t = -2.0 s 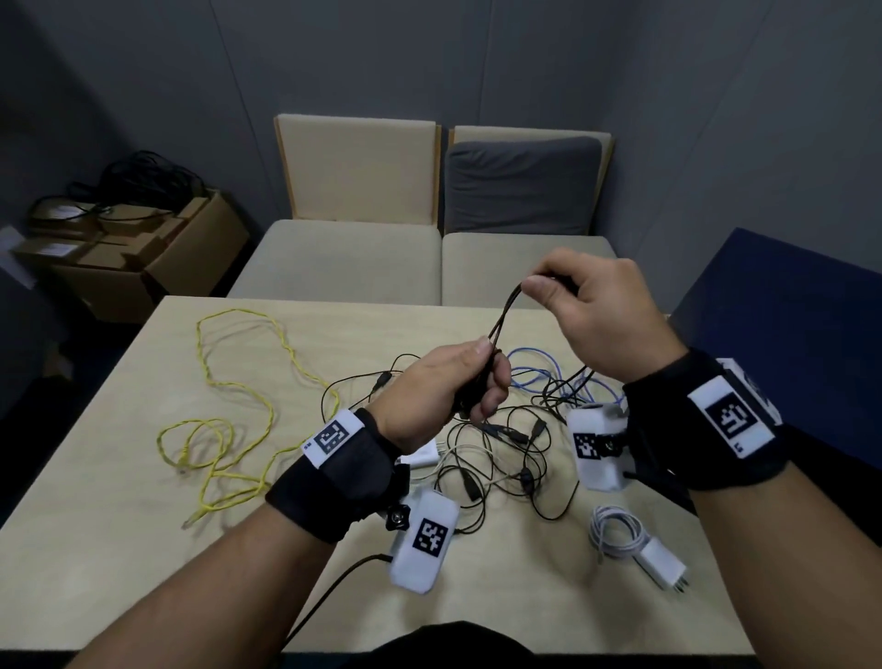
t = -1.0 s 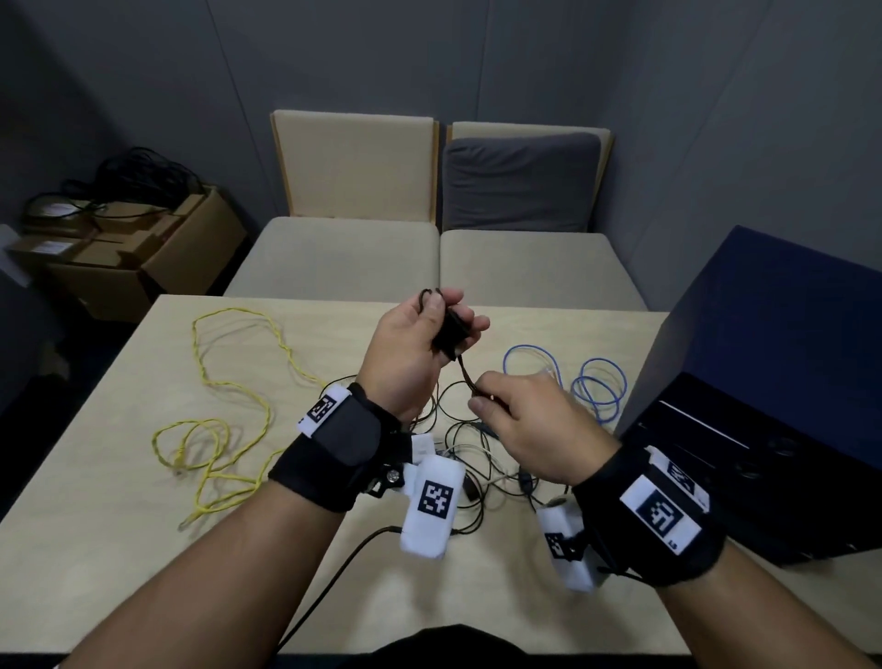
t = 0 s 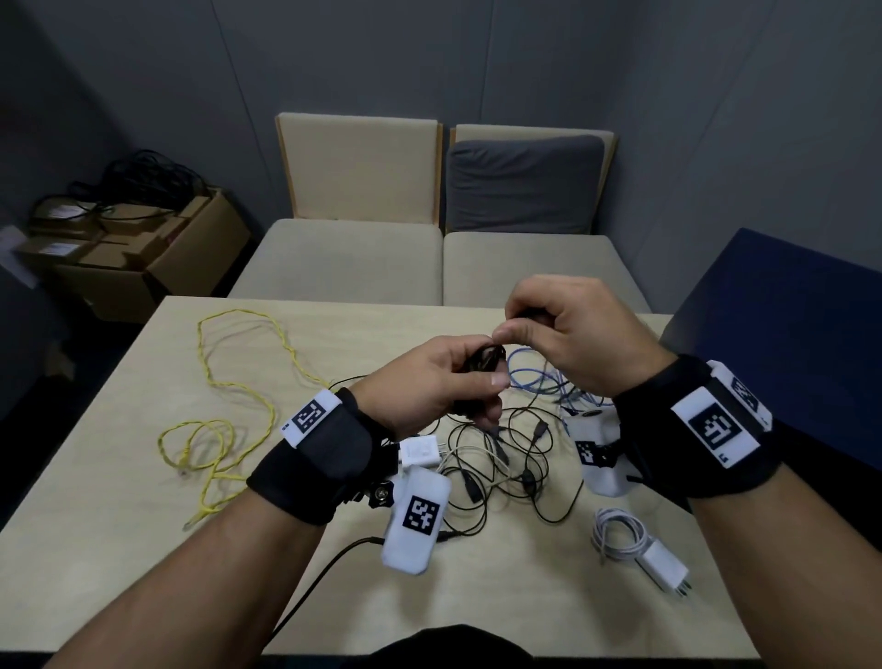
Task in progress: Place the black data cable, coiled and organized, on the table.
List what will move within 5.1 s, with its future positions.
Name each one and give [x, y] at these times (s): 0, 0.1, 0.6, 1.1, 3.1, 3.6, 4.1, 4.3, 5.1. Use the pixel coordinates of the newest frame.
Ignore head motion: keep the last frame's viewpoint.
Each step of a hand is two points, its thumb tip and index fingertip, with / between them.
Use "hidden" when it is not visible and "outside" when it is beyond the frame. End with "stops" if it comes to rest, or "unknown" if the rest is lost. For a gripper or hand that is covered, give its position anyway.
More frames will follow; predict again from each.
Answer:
black data cable: [481, 372] [485, 378] [485, 323] [422, 305] [310, 219] [419, 314] [461, 354] [466, 322] [435, 321]
left hand: [508, 376]/[506, 382] [512, 383]/[508, 389] [477, 304]/[516, 288] [420, 294]/[432, 272] [282, 164]/[312, 178] [435, 277]/[452, 312] [464, 320]/[494, 331] [459, 296]/[493, 295] [433, 312]/[451, 304]
right hand: [487, 328]/[511, 328] [490, 324]/[514, 327] [483, 361]/[477, 385] [482, 417]/[490, 426] [541, 395]/[543, 360] [522, 299]/[526, 312] [549, 251]/[549, 274] [522, 308]/[525, 333] [498, 358]/[507, 371]

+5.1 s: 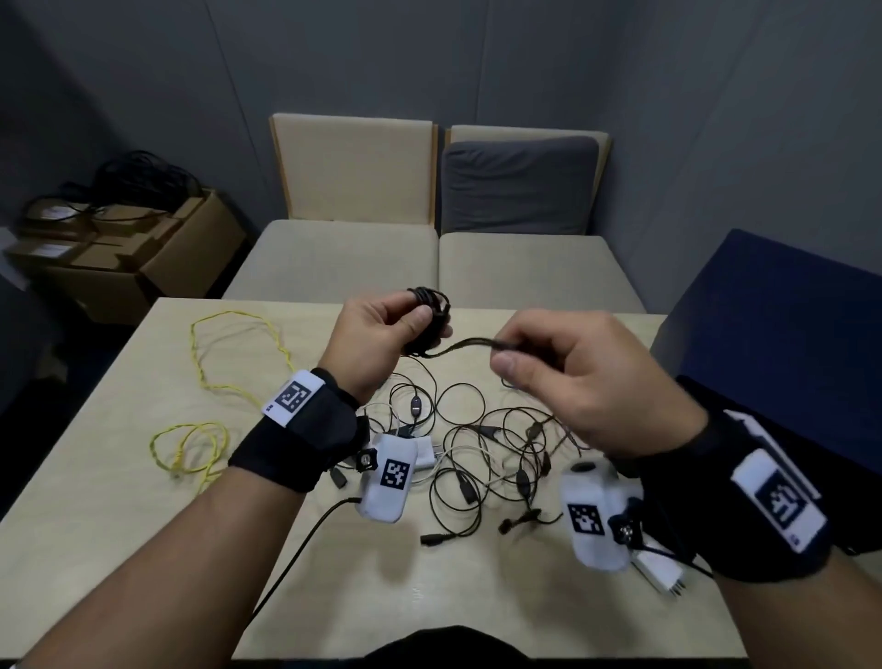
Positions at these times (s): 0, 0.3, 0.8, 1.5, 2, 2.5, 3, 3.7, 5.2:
black data cable: [427, 323] [469, 360] [500, 350] [438, 293] [439, 317] [467, 356] [449, 280] [444, 325] [437, 313]
left hand: [426, 313]/[444, 305] [471, 332]/[492, 347] [494, 324]/[539, 333] [435, 274]/[454, 262] [444, 317]/[456, 322] [464, 311]/[498, 355] [436, 256]/[469, 243] [446, 310]/[446, 330] [440, 300]/[452, 283]
right hand: [490, 359]/[499, 373] [504, 276]/[504, 291] [516, 283]/[526, 315] [470, 408]/[478, 424] [507, 341]/[511, 357] [531, 276]/[535, 299] [500, 327]/[501, 351] [478, 381]/[485, 391] [452, 406]/[451, 412]

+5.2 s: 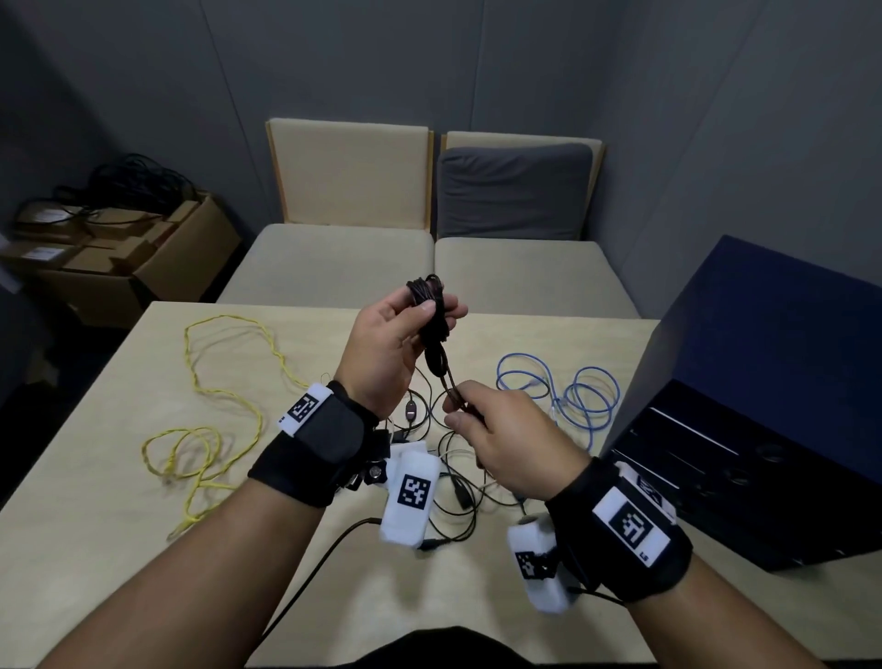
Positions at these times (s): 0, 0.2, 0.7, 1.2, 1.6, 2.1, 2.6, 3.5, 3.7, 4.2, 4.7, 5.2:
black data cable: [431, 317] [430, 322] [435, 340] [467, 363] [466, 356] [478, 361] [473, 375] [471, 376] [475, 380] [482, 370] [482, 359] [488, 356]
left hand: [434, 304]/[447, 288] [447, 297]/[446, 293] [435, 304]/[438, 314] [475, 348]/[463, 356] [474, 343]/[471, 353] [478, 347]/[490, 347] [474, 323]/[476, 335] [461, 337]/[463, 348] [462, 340]/[463, 351] [467, 336]/[470, 351] [464, 328]/[470, 341] [467, 324]/[476, 333]
right hand: [447, 410]/[446, 416] [439, 415]/[446, 414] [431, 437]/[464, 445] [519, 332]/[519, 289] [479, 348]/[477, 368] [494, 338]/[499, 353] [488, 352]/[481, 362] [486, 365]/[486, 354] [507, 398]/[511, 413] [521, 357]/[516, 370] [523, 348]/[538, 358] [517, 360]/[500, 351]

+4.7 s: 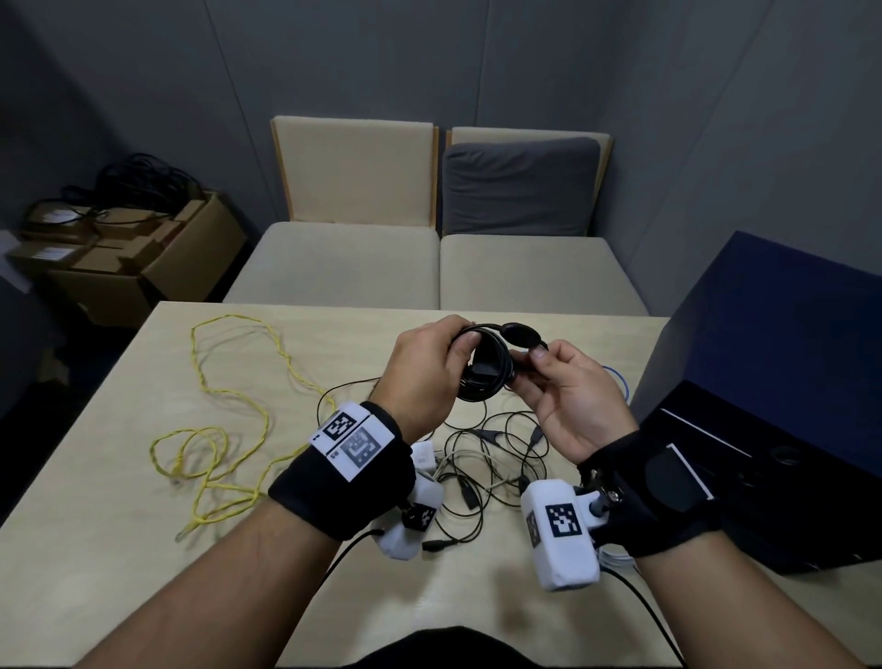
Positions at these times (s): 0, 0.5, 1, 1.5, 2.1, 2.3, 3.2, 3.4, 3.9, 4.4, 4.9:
black data cable: [489, 361] [495, 358] [510, 358] [516, 357] [513, 355] [510, 354] [517, 367] [525, 368] [522, 363] [505, 356] [508, 364]
left hand: [471, 329]/[477, 343] [473, 326]/[482, 334] [491, 325]/[501, 336] [498, 328]/[507, 337] [480, 330]/[495, 332] [482, 327]/[498, 327] [484, 352]/[509, 349] [491, 359]/[517, 354] [489, 347]/[513, 344] [478, 339]/[491, 347] [481, 337]/[495, 347]
right hand: [531, 350]/[547, 360] [525, 362]/[507, 352] [527, 358]/[524, 332] [529, 354]/[531, 331] [523, 357]/[534, 344] [519, 361]/[514, 342] [519, 369]/[542, 351] [530, 370]/[537, 345] [528, 361]/[548, 344] [525, 358]/[530, 326] [530, 383]/[518, 383]

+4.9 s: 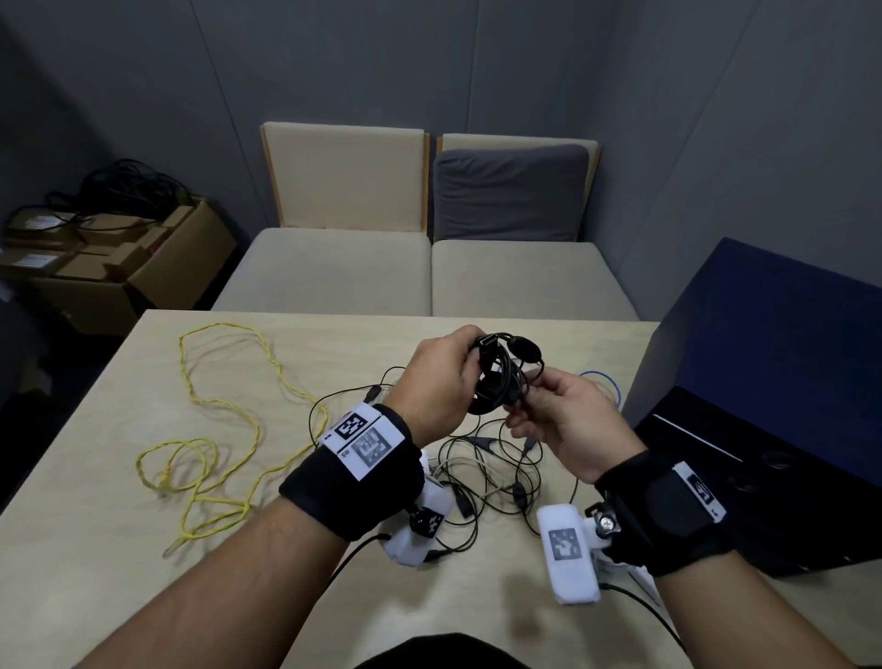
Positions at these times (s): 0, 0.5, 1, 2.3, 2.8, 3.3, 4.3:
left hand: [474, 346]/[488, 355] [487, 345]/[502, 353] [479, 354]/[506, 349] [475, 339]/[492, 342] [464, 360]/[496, 347] [481, 363]/[513, 341] [495, 356]/[514, 327]
right hand: [524, 391]/[513, 391] [532, 372]/[521, 371] [527, 383]/[517, 378] [527, 365]/[533, 367] [517, 374]/[524, 356] [485, 382]/[480, 336] [571, 291]/[585, 309]

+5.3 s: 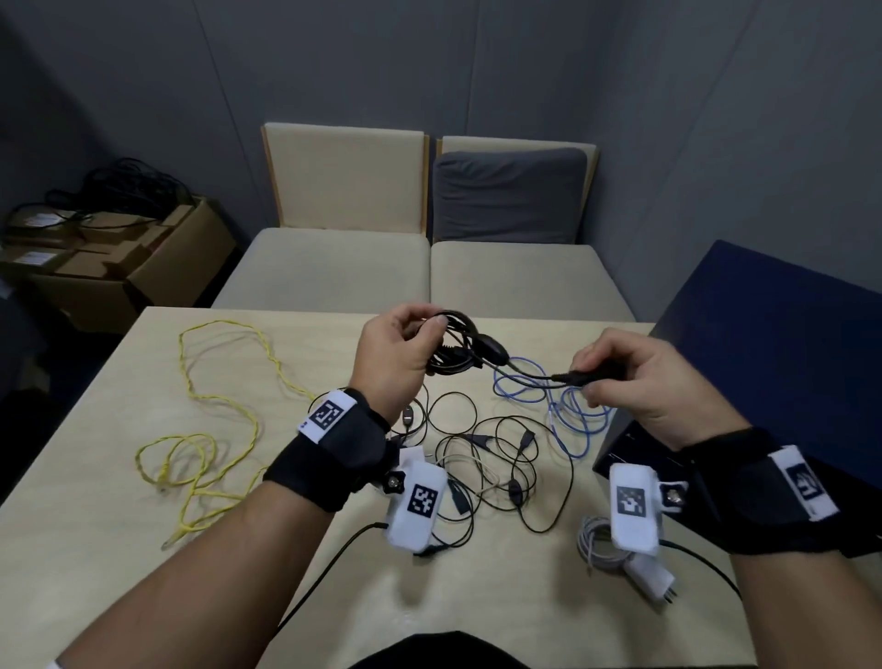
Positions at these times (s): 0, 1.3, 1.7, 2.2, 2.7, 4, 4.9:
black data cable: [462, 346] [505, 364] [495, 351] [500, 357] [510, 354] [516, 339] [530, 331]
left hand: [440, 318]/[444, 315] [487, 361]/[495, 352] [476, 345]/[479, 337] [477, 344]/[483, 323] [495, 351]/[504, 326] [491, 323]/[504, 314] [502, 331]/[512, 307]
right hand: [579, 397]/[585, 374] [545, 342]/[554, 336] [535, 355]/[517, 356] [524, 367]/[529, 357] [529, 351]/[542, 343] [536, 328]/[515, 314] [524, 346]/[507, 320]

